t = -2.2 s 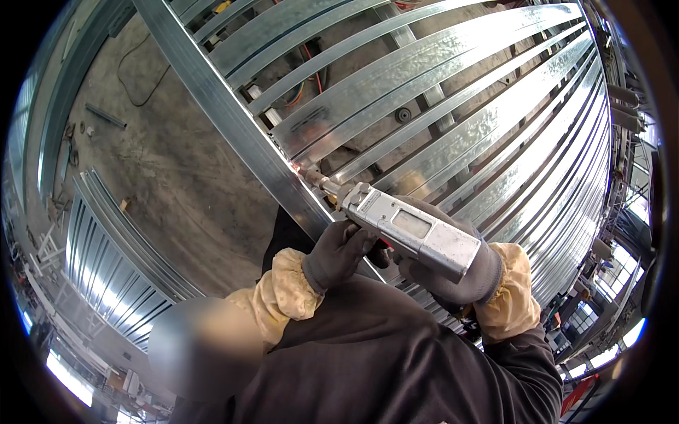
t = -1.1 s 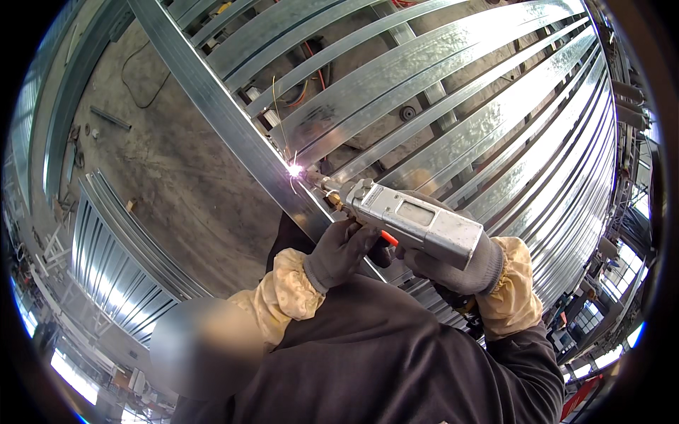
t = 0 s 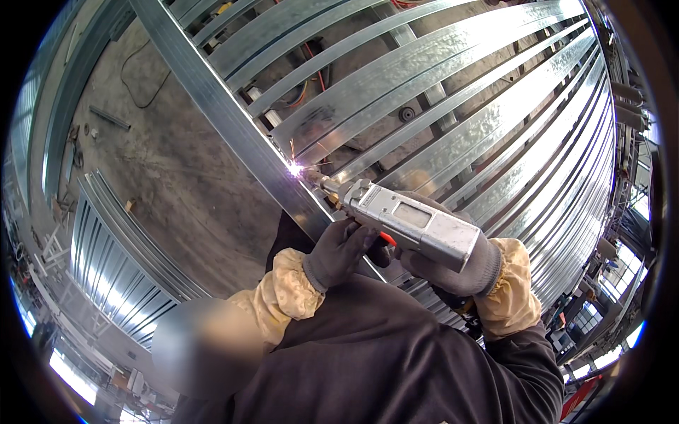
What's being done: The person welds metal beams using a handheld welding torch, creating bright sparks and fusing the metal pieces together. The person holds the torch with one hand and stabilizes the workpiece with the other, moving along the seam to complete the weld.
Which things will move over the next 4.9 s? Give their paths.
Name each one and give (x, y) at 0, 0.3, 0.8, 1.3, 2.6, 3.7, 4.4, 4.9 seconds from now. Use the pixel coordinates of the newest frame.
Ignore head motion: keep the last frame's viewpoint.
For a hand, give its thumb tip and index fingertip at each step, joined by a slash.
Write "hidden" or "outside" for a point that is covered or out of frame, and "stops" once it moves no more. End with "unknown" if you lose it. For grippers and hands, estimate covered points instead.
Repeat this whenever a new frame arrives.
silver handheld laser welding torch: (401, 218) (403, 220) (405, 222) (406, 222) (404, 216) (404, 193) (387, 169) (392, 173)
left hand: (372, 229)/(380, 230) (372, 228)/(385, 230) (374, 231)/(378, 238) (373, 233)/(382, 230) (369, 228)/(381, 220) (363, 204)/(374, 213) (350, 192)/(362, 193) (350, 191)/(365, 197)
right hand: (412, 257)/(395, 205) (414, 261)/(394, 213) (415, 263)/(396, 219) (413, 261)/(394, 226) (412, 260)/(392, 219) (410, 240)/(394, 201) (394, 204)/(380, 177) (398, 212)/(385, 186)

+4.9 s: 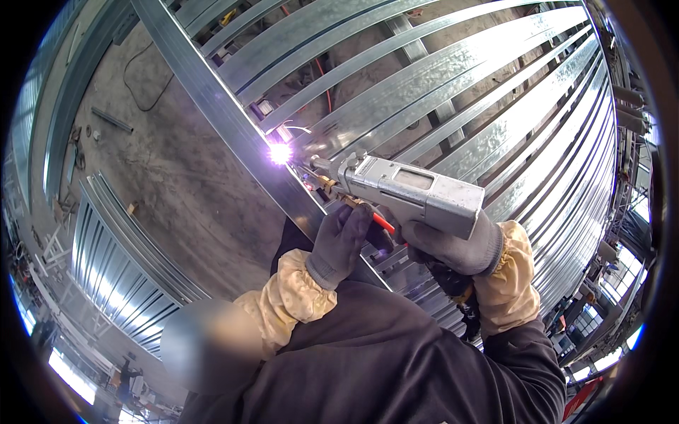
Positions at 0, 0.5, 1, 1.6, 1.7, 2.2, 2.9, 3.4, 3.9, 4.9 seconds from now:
silver handheld laser welding torch: (403, 193) (401, 193) (401, 196) (403, 200) (403, 200) (406, 203) (411, 217) (407, 266) (415, 360) outside
left hand: (362, 209)/(376, 214) (363, 212)/(373, 212) (363, 212)/(378, 219) (365, 212)/(380, 222) (365, 212)/(380, 221) (366, 216)/(379, 220) (374, 226)/(385, 233) (371, 266)/(379, 267) (388, 324)/(395, 324) outside/(427, 422)
right hand: (410, 234)/(397, 207) (409, 234)/(395, 204) (408, 238)/(396, 205) (412, 240)/(400, 210) (411, 240)/(399, 208) (413, 245)/(399, 208) (420, 270)/(403, 224) (408, 334)/(407, 269) (391, 403)/(426, 364) outside/(381, 421)

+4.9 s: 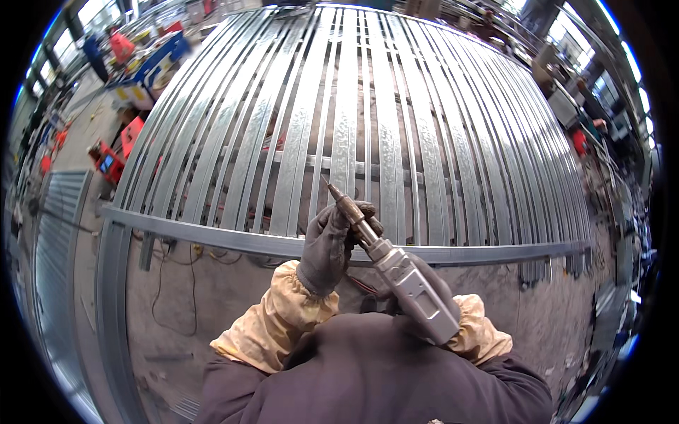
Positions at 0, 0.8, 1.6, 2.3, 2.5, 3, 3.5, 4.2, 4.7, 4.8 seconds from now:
silver handheld laser welding torch: (401, 276) (352, 241) (376, 262) (344, 274) (348, 288) (351, 283) (349, 284) (350, 288) (468, 284) (486, 256)
left hand: (339, 205)/(369, 209) (333, 268)/(348, 261) (343, 323)/(353, 299) (301, 321)/(315, 309) (308, 325)/(321, 313) (311, 323)/(318, 315) (311, 325)/(317, 314) (315, 327)/(315, 317) (392, 347)/(419, 304) (415, 341)/(438, 290)
right hand: (394, 323)/(396, 258) (333, 269)/(374, 237) (355, 272)/(394, 264) (325, 278)/(359, 276) (330, 287)/(365, 286) (340, 285)/(370, 284) (335, 286)/(372, 287) (339, 290)/(369, 290) (432, 300)/(446, 281) (457, 286)/(468, 252)

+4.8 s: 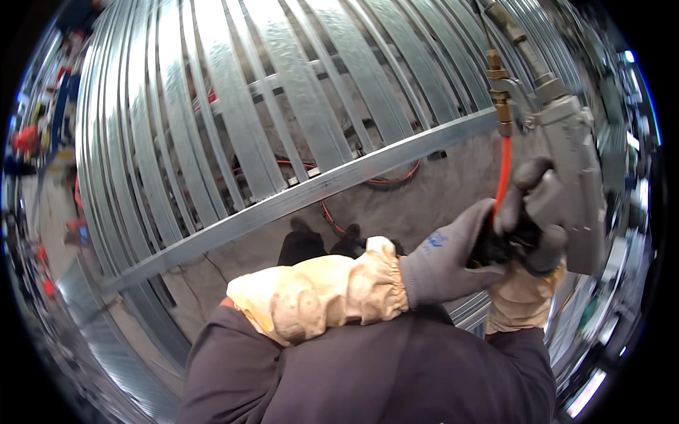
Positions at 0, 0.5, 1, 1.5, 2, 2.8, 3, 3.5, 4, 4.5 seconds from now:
silver handheld laser welding torch: (560, 157) outside (269, 120) (286, 136) stops
left hand: (497, 276)/(501, 202) (605, 59)/outside (344, 100)/(355, 92) (346, 123)/(338, 120) (345, 124)/(325, 123) (345, 125)/(333, 124) stops
right hand: (556, 224)/(540, 156) (392, 33)/(345, 31) (273, 118)/(274, 124) (298, 137)/(292, 137) (298, 137)/(292, 139) (291, 144)/(285, 146) (290, 144)/(287, 147) stops

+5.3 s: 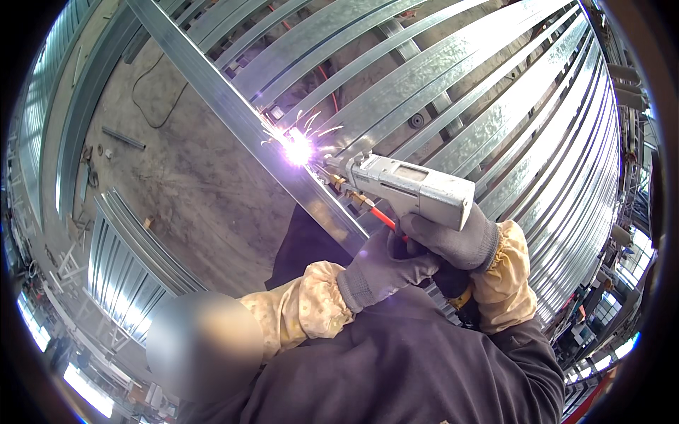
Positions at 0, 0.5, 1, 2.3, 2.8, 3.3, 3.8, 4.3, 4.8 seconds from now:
silver handheld laser welding torch: (401, 189) (401, 191) (401, 193) (403, 199) (404, 200) (405, 200) (405, 202) (406, 193) (403, 189)
left hand: (432, 265)/(430, 239) (433, 268)/(431, 241) (436, 267)/(432, 244) (437, 273)/(432, 245) (437, 274)/(433, 246) (437, 273)/(433, 247) (439, 277)/(435, 246) (435, 271)/(431, 244) (432, 265)/(429, 241)
right hand: (410, 223)/(395, 202) (410, 227)/(394, 199) (411, 227)/(395, 199) (412, 234)/(397, 202) (413, 238)/(400, 200) (414, 235)/(398, 199) (414, 241)/(400, 201) (415, 232)/(400, 207) (409, 226)/(398, 206)

